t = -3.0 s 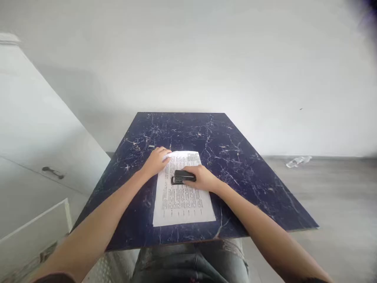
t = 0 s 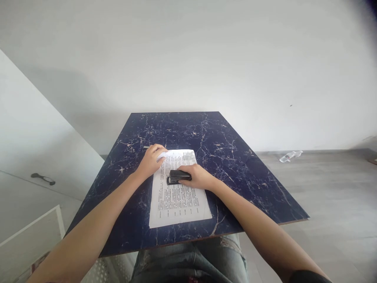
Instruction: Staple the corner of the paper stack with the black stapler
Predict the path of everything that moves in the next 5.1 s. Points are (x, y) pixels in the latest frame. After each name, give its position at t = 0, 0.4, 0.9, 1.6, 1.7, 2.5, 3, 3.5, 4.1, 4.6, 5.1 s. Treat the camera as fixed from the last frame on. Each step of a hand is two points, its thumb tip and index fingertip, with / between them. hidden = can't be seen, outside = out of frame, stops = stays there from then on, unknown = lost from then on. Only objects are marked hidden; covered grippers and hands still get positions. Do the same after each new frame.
black stapler: (179, 177) (179, 177) (209, 153) (205, 157) (203, 156) (200, 157) (197, 158) (211, 155) (178, 166) stops
left hand: (164, 156)/(168, 153) (163, 157)/(169, 152) (163, 156)/(167, 153) (164, 157)/(167, 153) (164, 157)/(167, 153) (165, 157)/(168, 153) (165, 157)/(168, 153) (165, 158)/(170, 154) (165, 158)/(169, 157) (155, 147)/(161, 148) (157, 148)/(161, 149)
right hand: (181, 182)/(178, 177) (181, 182)/(178, 177) (207, 156)/(206, 150) (203, 162)/(200, 157) (201, 162)/(198, 156) (196, 150)/(199, 159) (193, 153)/(196, 159) (214, 158)/(211, 154) (182, 169)/(179, 164) (191, 160)/(186, 160) (189, 161)/(183, 161)

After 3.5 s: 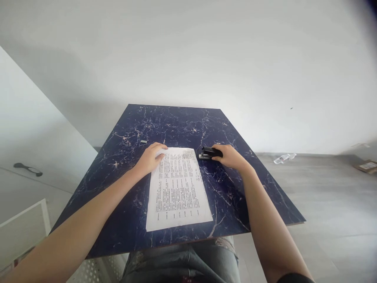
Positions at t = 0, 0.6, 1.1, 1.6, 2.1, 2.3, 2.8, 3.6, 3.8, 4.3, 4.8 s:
black stapler: (211, 153) (177, 163) (178, 164) (178, 164) (178, 163) (179, 164) (178, 156) (175, 163) stops
left hand: (163, 154)/(169, 150) (163, 154)/(168, 153) (153, 142)/(159, 143) (155, 143)/(160, 144) (154, 142)/(159, 145) (154, 142)/(160, 145) (162, 145)/(167, 144) (166, 153)/(169, 145) (170, 159)/(172, 154) (178, 171)/(172, 167) (159, 151)/(160, 156)
right hand: (214, 157)/(211, 153) (181, 167)/(178, 161) (191, 158)/(185, 157) (189, 159)/(182, 158) (187, 159)/(182, 159) (183, 168)/(182, 162) (186, 164)/(177, 163) (179, 168)/(179, 163) (180, 163)/(182, 146) (179, 169)/(173, 167) (224, 141)/(226, 140)

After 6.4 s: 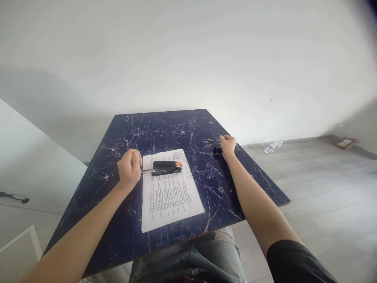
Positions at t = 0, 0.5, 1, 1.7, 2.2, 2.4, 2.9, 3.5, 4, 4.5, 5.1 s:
left hand: (135, 153)/(141, 160) (117, 147)/(123, 151) (133, 155)/(138, 150) (134, 155)/(136, 154) (134, 154)/(135, 153) (134, 154)/(136, 153) (133, 154)/(136, 153) (134, 154)/(135, 151) (133, 155)/(136, 152) (134, 153)/(137, 153) (135, 153)/(137, 151)
right hand: (221, 137)/(225, 142) (214, 137)/(219, 143) (211, 139)/(216, 144) (219, 137)/(222, 143) (214, 137)/(220, 143) (212, 137)/(217, 143) (191, 154)/(197, 159) (191, 147)/(197, 152) (179, 171)/(177, 164) (179, 171)/(182, 167) (181, 170)/(183, 166)

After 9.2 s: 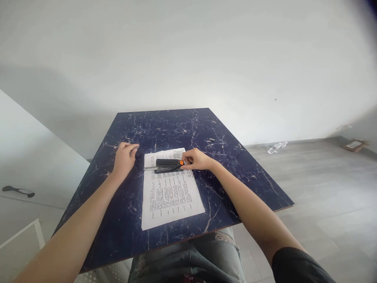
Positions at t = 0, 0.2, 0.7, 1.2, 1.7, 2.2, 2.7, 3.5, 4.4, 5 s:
silver strip of staples: (135, 148) (135, 147) (135, 146) (135, 146) (136, 146) (140, 147) (151, 161) (152, 167) hidden hidden
left hand: (136, 149)/(140, 146) (134, 149)/(139, 144) (134, 148)/(139, 145) (136, 148)/(138, 145) (137, 148)/(139, 145) (141, 150)/(142, 145) (154, 165)/(155, 160) (155, 170)/(156, 169) (154, 166)/(160, 163) (155, 164)/(161, 164)
right hand: (182, 169)/(185, 165) (182, 169)/(185, 165) (182, 169)/(185, 165) (182, 169)/(185, 165) (182, 169)/(185, 165) (182, 169)/(184, 165) (178, 170)/(176, 164) stops

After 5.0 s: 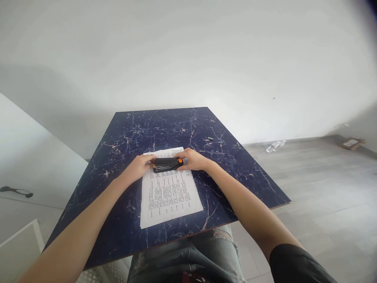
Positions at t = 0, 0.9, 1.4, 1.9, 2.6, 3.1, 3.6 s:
black stapler: (169, 164) (169, 164) (169, 163) (169, 163) (169, 164) (200, 165) (228, 162)
stack of printed paper: (168, 186) (168, 186) (168, 186) (168, 186) (168, 186) (201, 187) (230, 181)
left hand: (153, 163)/(159, 163) (150, 157)/(150, 156) (140, 151)/(140, 151) (140, 152)/(141, 152) (141, 152)/(141, 153) (142, 153)/(141, 153) (116, 142)/(117, 144)
right hand: (178, 170)/(174, 163) (178, 170)/(175, 162) (178, 170)/(175, 162) (178, 170)/(175, 162) (179, 170)/(176, 163) (209, 171)/(204, 162) (251, 153)/(246, 147)

